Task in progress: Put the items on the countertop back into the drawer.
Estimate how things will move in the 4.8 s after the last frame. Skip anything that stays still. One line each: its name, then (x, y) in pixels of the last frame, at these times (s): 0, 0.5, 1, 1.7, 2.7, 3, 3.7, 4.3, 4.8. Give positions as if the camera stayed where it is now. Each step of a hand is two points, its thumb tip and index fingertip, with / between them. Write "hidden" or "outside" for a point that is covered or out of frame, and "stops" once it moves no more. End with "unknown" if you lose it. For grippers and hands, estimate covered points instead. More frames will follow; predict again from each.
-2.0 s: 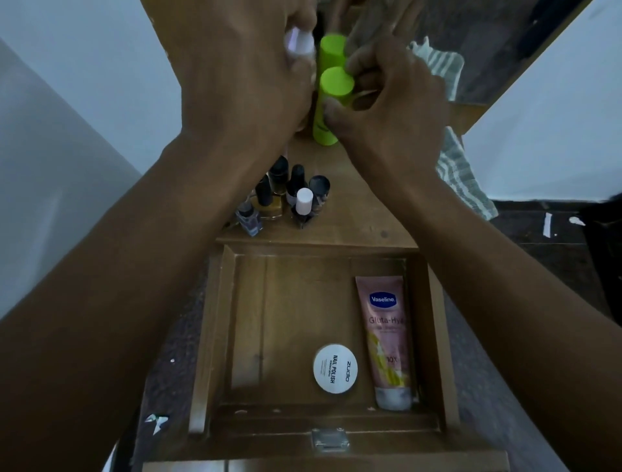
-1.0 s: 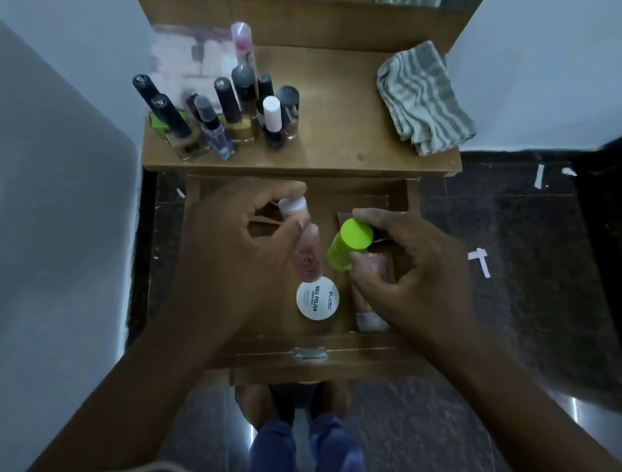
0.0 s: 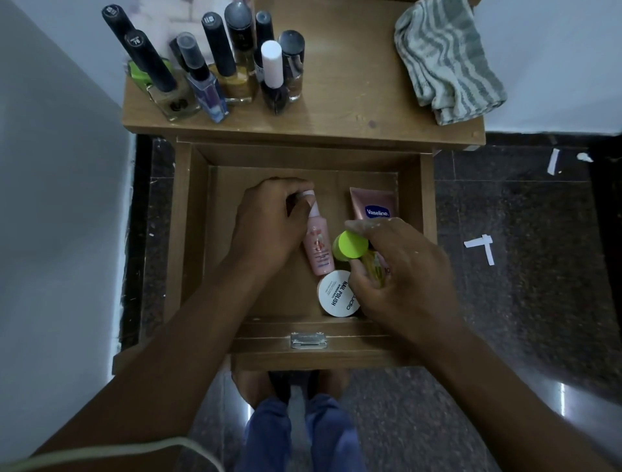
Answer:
lime green cylindrical bottle: (349, 245) (353, 253) (363, 266) (353, 248) stops
dark nail polish with white cap: (273, 77) (273, 77) (273, 77) (273, 77) (243, 152) (235, 175) (232, 158) (229, 171) (229, 171)
olive nail polish with black cap: (162, 80) (162, 80) (162, 80) (162, 80) (175, 157) (178, 176) (221, 162) (206, 171) (208, 174)
left hand: (306, 194)/(311, 179) (319, 221)/(317, 182) (324, 241)/(313, 195) outside unknown
right hand: (360, 263)/(354, 226) (353, 273)/(358, 235) (356, 277)/(369, 243) (297, 39)/outside unknown

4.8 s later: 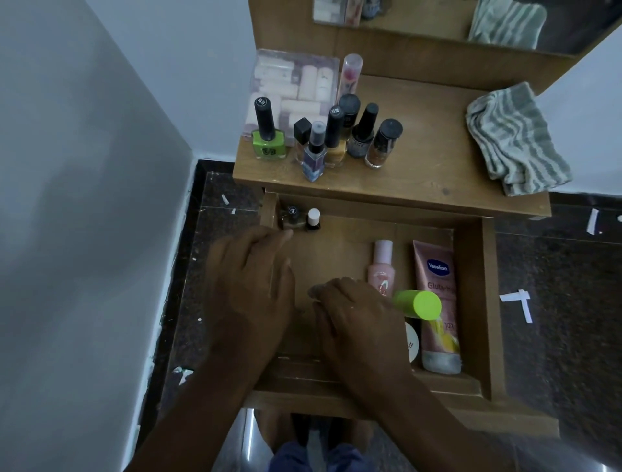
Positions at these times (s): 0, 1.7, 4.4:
green nail polish with black cap: (267, 131) (309, 231) hidden
blue nail polish with grey cap: (314, 152) (339, 225) (333, 212)
slim peach bottle with square black cap: (301, 138) (301, 138) (331, 223)
brown nail polish with wide dark cap: (383, 142) (383, 142) (362, 210)
left hand: (277, 262)/(276, 232) (302, 226)/(299, 207) (322, 231)/(323, 216)
right hand: (321, 307)/(317, 295) (353, 213)/(350, 208) (374, 213)/(378, 202)

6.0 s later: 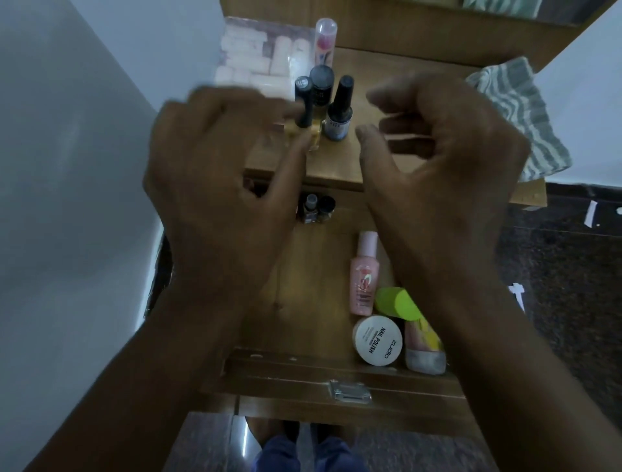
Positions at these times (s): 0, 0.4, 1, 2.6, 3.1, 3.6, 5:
yellow nail polish with black cap: (304, 115) (309, 149) (319, 213) (304, 224) stops
grey nail polish with black cap: (339, 109) (340, 149) (341, 218) (326, 225) stops
tall bottle with round dark cap: (322, 88) (322, 88) (322, 88) (326, 73) (316, 67) (278, 213) (262, 251)
pink lip balm tube with clear cap: (324, 43) (324, 43) (324, 43) (329, 26) (343, 28) (393, 196) (367, 228)

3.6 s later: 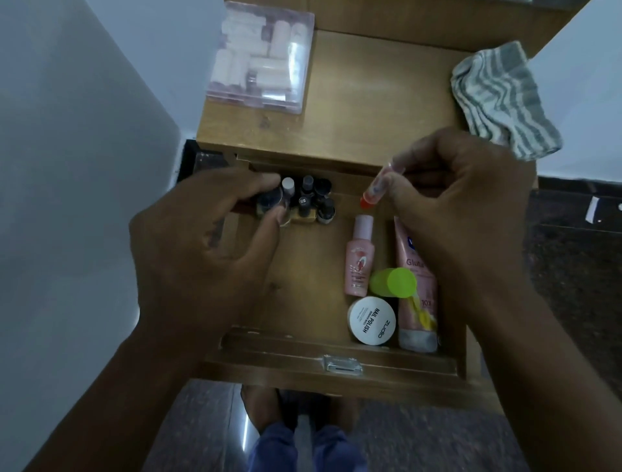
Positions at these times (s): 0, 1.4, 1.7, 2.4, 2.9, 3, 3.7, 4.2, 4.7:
tall bottle with round dark cap: (272, 201) (261, 243) (259, 235) (250, 227) stops
pink lip balm tube with clear cap: (377, 186) (355, 217) (336, 204) stops
clear plastic box of white rolls: (260, 56) (260, 56) (260, 56) (259, 70) (266, 89) (266, 129) (292, 282) (291, 286) (282, 281)
left hand: (273, 206)/(264, 183) (263, 251)/(260, 232) (254, 218)/(252, 200) (218, 92)/(213, 91) (239, 137)/(212, 86) (233, 192)/(202, 138) (303, 309)/(286, 293) (298, 304)/(282, 284) (285, 288)/(281, 256)
right hand: (388, 171)/(392, 166) (379, 210)/(374, 207) (352, 147)/(353, 130) (311, 96)/(313, 89) (320, 138)/(325, 123) (320, 182)/(333, 153) (323, 316)/(326, 283) (321, 311)/(329, 300) (307, 288)/(322, 273)

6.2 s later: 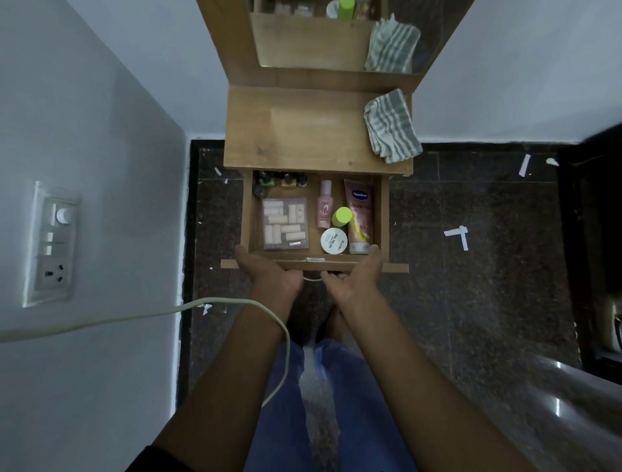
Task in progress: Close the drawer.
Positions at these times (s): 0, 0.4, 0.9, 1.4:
wooden drawer: (315, 222) (320, 216) (320, 175) (314, 158)
left hand: (244, 243)/(272, 230) (251, 221)/(283, 215) (249, 164)/(286, 177) (245, 139)/(283, 153)
right hand: (368, 241)/(342, 246) (368, 226)/(344, 235) (377, 168)/(351, 196) (379, 137)/(350, 168)

